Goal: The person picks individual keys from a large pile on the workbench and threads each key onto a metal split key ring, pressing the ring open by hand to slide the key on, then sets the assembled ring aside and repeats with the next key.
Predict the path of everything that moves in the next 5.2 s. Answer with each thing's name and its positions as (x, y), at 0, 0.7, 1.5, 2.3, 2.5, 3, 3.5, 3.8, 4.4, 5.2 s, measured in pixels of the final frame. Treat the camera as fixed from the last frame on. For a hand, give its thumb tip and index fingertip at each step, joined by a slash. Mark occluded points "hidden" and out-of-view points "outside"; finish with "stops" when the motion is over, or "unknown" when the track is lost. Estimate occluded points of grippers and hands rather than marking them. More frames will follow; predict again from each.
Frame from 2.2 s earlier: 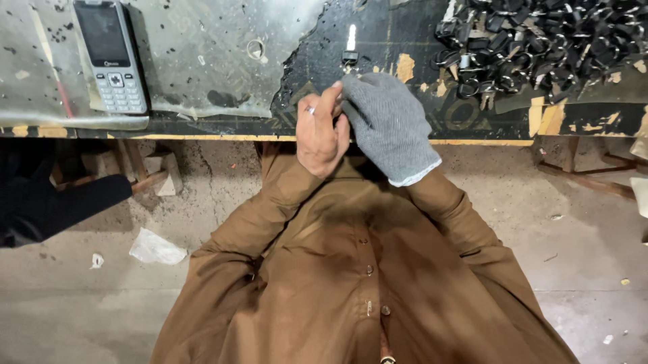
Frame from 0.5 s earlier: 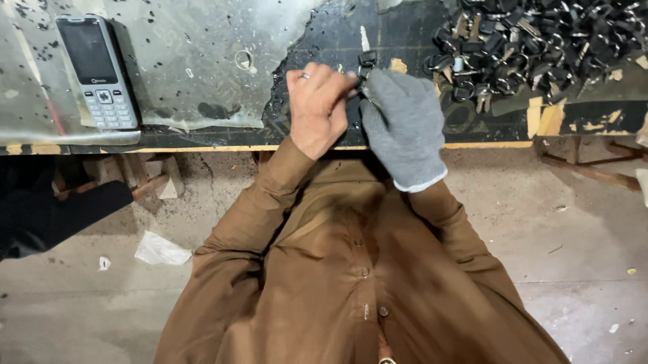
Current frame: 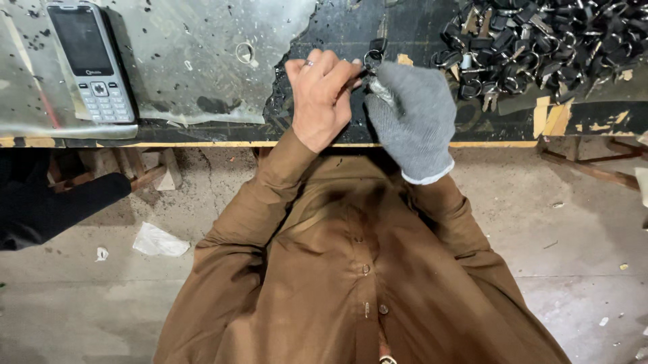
small knife with tape-wrapped handle: (383, 93) (373, 97) (366, 119) (459, 132) (458, 130) (412, 145) (392, 114) (381, 99) (400, 104) (422, 110)
black-headed keys on a ring: (373, 60) (372, 60) (359, 67) (345, 5) hidden hidden hidden hidden hidden hidden
black-headed keys on a ring: hidden hidden hidden hidden hidden (259, 121) (378, 67) (371, 71) (377, 61) (379, 123)
left hand: (354, 80)/(360, 69) (350, 85)/(345, 49) (331, 91)/(334, 68) (336, 57)/(360, 14) (427, 78)/(466, 47) (262, 121)/(256, 91) (366, 82)/(369, 63) (349, 95)/(358, 84) (354, 93)/(362, 79) (357, 129)/(372, 115)
right hand: (371, 96)/(377, 75) (369, 105)/(373, 77) (360, 125)/(364, 99) (442, 137)/(483, 87) (431, 144)/(481, 87) (381, 156)/(401, 132) (389, 119)/(397, 98) (375, 107)/(381, 83) (369, 93)/(370, 72) (393, 106)/(421, 64)

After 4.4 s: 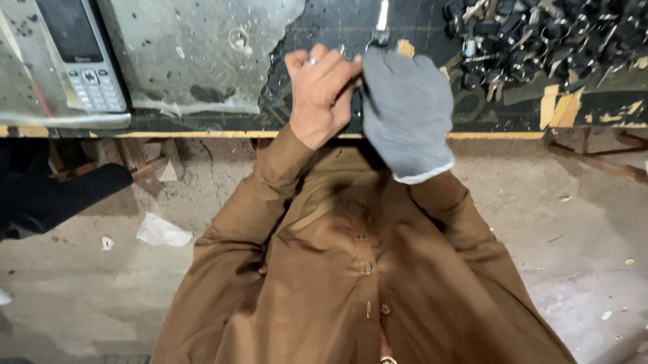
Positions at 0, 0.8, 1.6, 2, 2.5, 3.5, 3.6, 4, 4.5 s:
small knife with tape-wrapped handle: (400, 92) (423, 98) (393, 84) (385, 78) (380, 84) (372, 96) (362, 93) (402, 100) (448, 108)
black-headed keys on a ring: (377, 45) (378, 112) (372, 54) (364, 52) (360, 39) (357, 48) (358, 50) (362, 46) hidden
left hand: (353, 80)/(361, 65) (355, 118)/(371, 103) (355, 73)/(360, 63) (355, 70)/(361, 59) (359, 69)/(365, 58) (331, 69)/(338, 46) (334, 73)/(336, 42) (342, 97)/(340, 61) (438, 34)/outside
right hand: (368, 80)/(369, 57) (393, 93)/(423, 49) (382, 87)/(391, 60) (377, 81)/(383, 59) (371, 72)/(375, 57) (363, 103)/(367, 78) (357, 101)/(361, 77) (352, 87)/(353, 63) (449, 113)/(469, 59)

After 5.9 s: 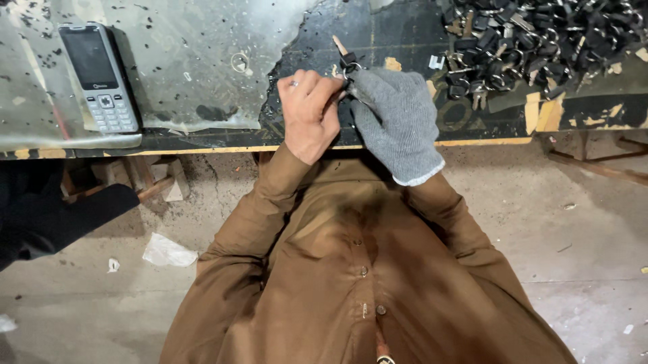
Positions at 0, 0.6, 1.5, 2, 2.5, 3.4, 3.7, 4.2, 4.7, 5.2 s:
small knife with tape-wrapped handle: (361, 97) (360, 102) (357, 109) (429, 108) (433, 116) (388, 109) (391, 114) (396, 123) (401, 132) (386, 98)
black-headed keys on a ring: (350, 70) (345, 63) (343, 70) (353, 125) hidden hidden hidden hidden hidden hidden
black-headed keys on a ring: hidden hidden hidden hidden hidden (369, 66) (368, 62) (374, 58) (361, 131) (369, 65)
left hand: (334, 95)/(341, 84) (342, 88)/(346, 79) (334, 91)/(320, 56) (312, 102)/(324, 67) (394, 25)/outside (354, 89)/(355, 76) (347, 92)/(357, 82) (352, 88)/(361, 71) (372, 145)/(365, 127) (355, 82)/(359, 66)
right hand: (353, 103)/(353, 81) (357, 96)/(353, 74) (352, 115)/(351, 86) (426, 103)/(442, 63) (411, 124)/(444, 68) (382, 112)/(392, 83) (368, 100)/(369, 74) (367, 94)/(367, 72) (370, 138)/(399, 95) (386, 105)/(395, 78)

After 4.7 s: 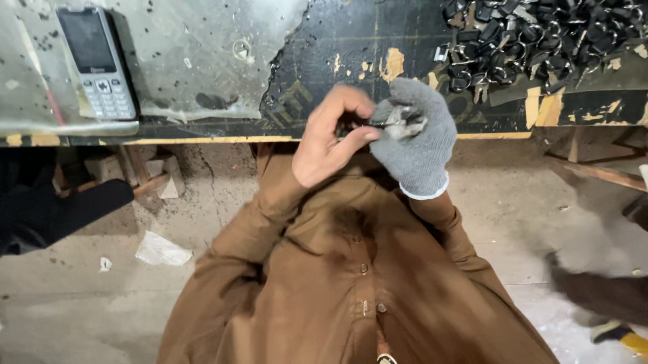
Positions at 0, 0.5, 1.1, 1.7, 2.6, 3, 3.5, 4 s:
small knife with tape-wrapped handle: (403, 123) (388, 88) (378, 83) (367, 76) (375, 89) (404, 98) (433, 107) (424, 110)
black-headed keys on a ring: (362, 121) (371, 55) (365, 57) (368, 47) (370, 50) (357, 62) hidden hidden
left hand: (373, 136)/(367, 117) (357, 73)/(362, 56) (351, 76)/(353, 68) (346, 66)/(356, 46) (342, 90)/(346, 60) (334, 95)/(332, 65) (316, 8)/outside (403, 8)/outside
right hand: (371, 129)/(401, 86) (388, 96)/(398, 67) (371, 85)/(377, 62) (372, 83)/(371, 59) (367, 91)/(365, 66) (349, 96)/(345, 71) (434, 111)/(450, 65) (397, 118)/(434, 77)

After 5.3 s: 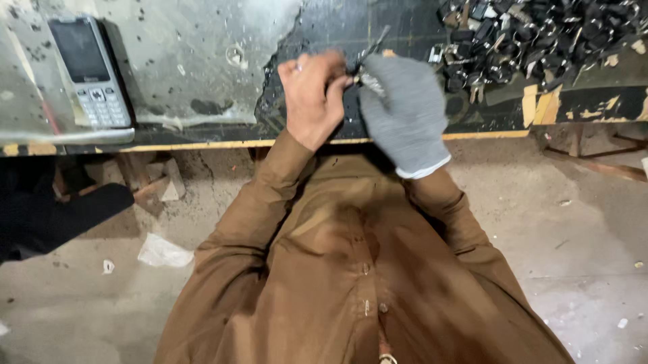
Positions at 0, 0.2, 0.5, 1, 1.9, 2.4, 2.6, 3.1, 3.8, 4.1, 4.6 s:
small knife with tape-wrapped handle: (373, 85) (375, 88) (364, 82) (400, 113) hidden hidden hidden (367, 83) (358, 98) hidden hidden
black-headed keys on a ring: (362, 63) (364, 64) (350, 56) (355, 132) (359, 54) (361, 51) (359, 48) (353, 49) (357, 61) (356, 60) (330, 63)
left hand: (343, 81)/(346, 65) (345, 80)/(351, 68) (324, 74)/(341, 46) (356, 137)/(359, 126) (341, 84)/(349, 74) (343, 81)/(350, 71) (340, 71)/(348, 56) (335, 73)/(335, 47) (330, 89)/(315, 50) (333, 101)/(324, 64) (317, 88)/(312, 62)
right hand: (367, 90)/(367, 65) (363, 91)/(371, 75) (356, 91)/(357, 59) (371, 115)/(393, 69) (364, 87)/(365, 75) (360, 88)/(358, 70) (358, 82)/(356, 54) (365, 93)/(371, 72) (351, 95)/(350, 67) (347, 98)/(343, 66) (343, 117)/(345, 97)

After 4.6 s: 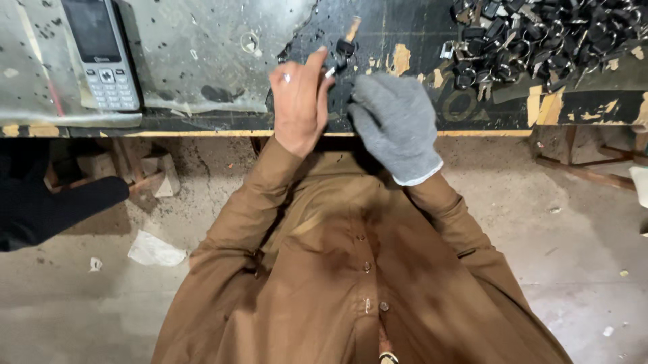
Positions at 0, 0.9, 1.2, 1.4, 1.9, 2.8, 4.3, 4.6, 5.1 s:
small knife with tape-wrapped handle: hidden (439, 108) (433, 112) (417, 113) (394, 91) hidden (453, 109) (435, 113) (390, 92)
black-headed keys on a ring: hidden hidden (401, 7) (398, 108) (376, 60) (372, 49) hidden hidden hidden
black-headed keys on a ring: hidden hidden hidden hidden hidden hidden hidden (377, 64) (386, 54)
right hand: (353, 110)/(357, 89) (429, 121)/(453, 63) (408, 122)/(437, 74) (387, 119)/(412, 81) (384, 97)/(397, 70) (372, 82)/(376, 64) (437, 120)/(472, 61) (405, 124)/(439, 92) (392, 99)/(404, 68)

